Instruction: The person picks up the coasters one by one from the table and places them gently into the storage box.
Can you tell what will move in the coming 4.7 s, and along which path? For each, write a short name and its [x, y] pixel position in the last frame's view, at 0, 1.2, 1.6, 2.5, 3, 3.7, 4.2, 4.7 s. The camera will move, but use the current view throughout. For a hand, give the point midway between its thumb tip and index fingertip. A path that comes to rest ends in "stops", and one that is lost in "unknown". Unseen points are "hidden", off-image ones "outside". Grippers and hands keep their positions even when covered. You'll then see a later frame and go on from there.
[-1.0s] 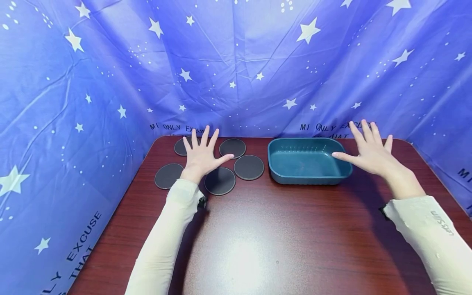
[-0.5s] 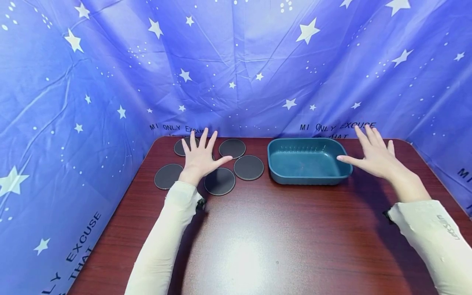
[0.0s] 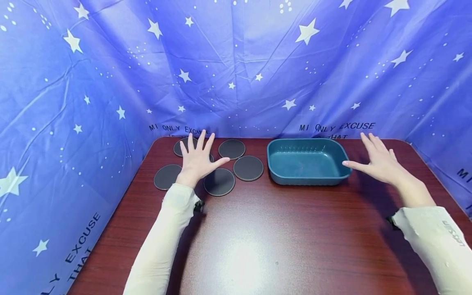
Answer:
left hand: [224, 145] [216, 148] [211, 148] [185, 156] [174, 165] [167, 175] [158, 173] [159, 178]
right hand: [359, 146] [359, 160] [357, 162] [350, 163] [349, 163] unknown

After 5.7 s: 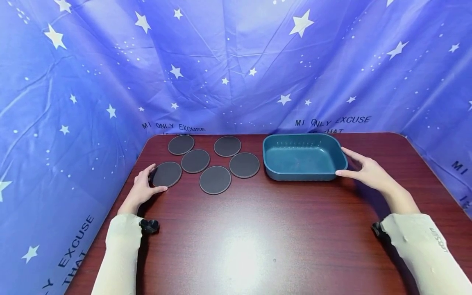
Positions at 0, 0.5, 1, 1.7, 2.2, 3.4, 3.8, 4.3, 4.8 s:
round black coaster: [167, 175] [167, 172] [167, 171] [168, 166] [176, 162] [196, 157] [202, 156] [210, 154] [220, 155]
left hand: [162, 176] [157, 174] [155, 174] [157, 169] [164, 165] [183, 159] [189, 157] [197, 155] [208, 155]

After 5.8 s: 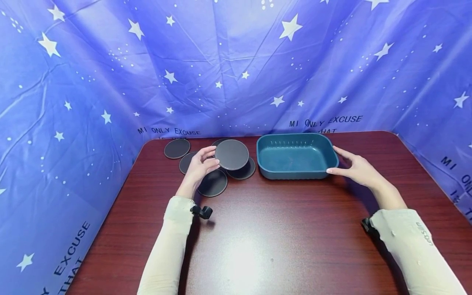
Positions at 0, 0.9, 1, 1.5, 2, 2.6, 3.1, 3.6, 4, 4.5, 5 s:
round black coaster: [232, 155] [247, 150] [248, 149] [257, 147] [265, 145] [278, 147] [288, 154] [294, 158] stops
left hand: [220, 154] [235, 148] [237, 147] [245, 145] [254, 143] [267, 143] [282, 148] [287, 151] [288, 148] [286, 145] [274, 145]

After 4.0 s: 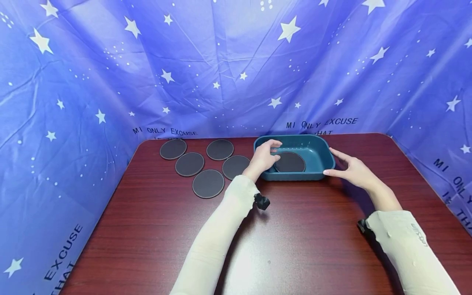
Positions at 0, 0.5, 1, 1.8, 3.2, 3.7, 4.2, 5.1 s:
left hand: [285, 150] [283, 146] [272, 146] [241, 149] [205, 166] [202, 169] [200, 173] [206, 185]

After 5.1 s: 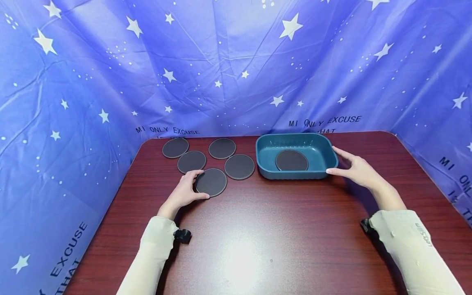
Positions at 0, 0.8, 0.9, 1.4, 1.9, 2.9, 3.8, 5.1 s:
round black coaster: [211, 182] [213, 178] [213, 177] [214, 176] [216, 174] [230, 163] [259, 150] [288, 152]
left hand: [208, 184] [209, 179] [208, 179] [205, 176] [205, 173] [220, 162] [249, 149] [282, 146]

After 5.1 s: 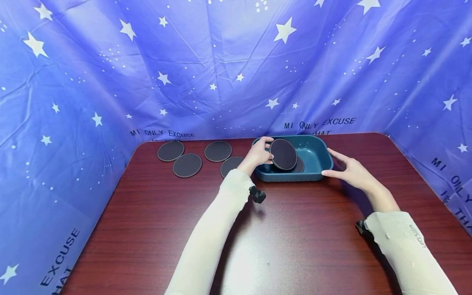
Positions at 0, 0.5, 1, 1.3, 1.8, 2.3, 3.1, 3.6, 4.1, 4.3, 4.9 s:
round black coaster: [283, 154] [287, 158] [289, 162] stops
left hand: [277, 148] [280, 151] [278, 152] [281, 152] [283, 148] [276, 147] [236, 148] [224, 156] [223, 163] [225, 164] [231, 169]

